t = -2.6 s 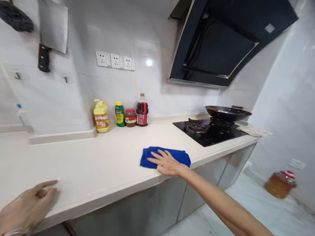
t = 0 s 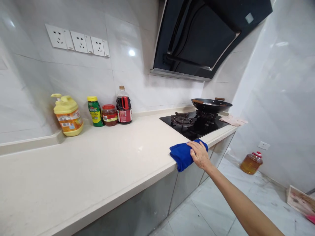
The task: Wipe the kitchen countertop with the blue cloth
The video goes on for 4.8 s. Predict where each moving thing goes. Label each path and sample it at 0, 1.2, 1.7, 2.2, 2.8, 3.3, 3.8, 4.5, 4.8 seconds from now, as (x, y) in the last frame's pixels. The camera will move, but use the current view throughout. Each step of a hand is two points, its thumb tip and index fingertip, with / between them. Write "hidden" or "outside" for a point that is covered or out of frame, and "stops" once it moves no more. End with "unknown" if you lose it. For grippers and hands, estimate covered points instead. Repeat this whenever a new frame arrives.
blue cloth: (188, 154) (153, 178) outside outside (115, 203) (144, 178) (118, 194) outside outside
right hand: (191, 150)/(186, 144) (156, 175)/(155, 162) outside/(69, 207) outside (108, 209)/(96, 198) (142, 178)/(130, 171) (112, 206)/(98, 194) outside outside

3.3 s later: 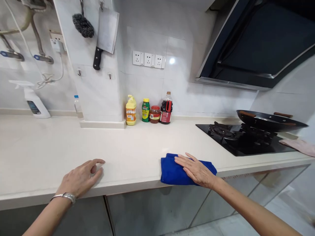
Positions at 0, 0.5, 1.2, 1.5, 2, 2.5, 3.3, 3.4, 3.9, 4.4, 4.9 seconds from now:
blue cloth: (187, 170) (168, 173) (125, 178) (123, 176) (164, 164) (163, 163) (150, 139) (149, 138) (129, 140) (107, 143) (95, 160)
left hand: (101, 168)/(103, 164) (102, 166)/(104, 166) (102, 162)/(102, 166) (99, 163)/(98, 166) (96, 162)/(97, 166) (98, 164)/(99, 166) (98, 165)/(99, 168) (97, 166)/(99, 169) (97, 168)/(100, 171) (97, 168)/(98, 174) (83, 168)/(89, 173)
right hand: (185, 169)/(175, 160) (164, 180)/(154, 168) (116, 181)/(108, 173) (117, 179)/(108, 173) (161, 166)/(154, 158) (160, 171)/(153, 161) (144, 142)/(143, 138) (142, 140)/(142, 136) (120, 144)/(122, 139) (95, 148)/(99, 141) (82, 174)/(84, 160)

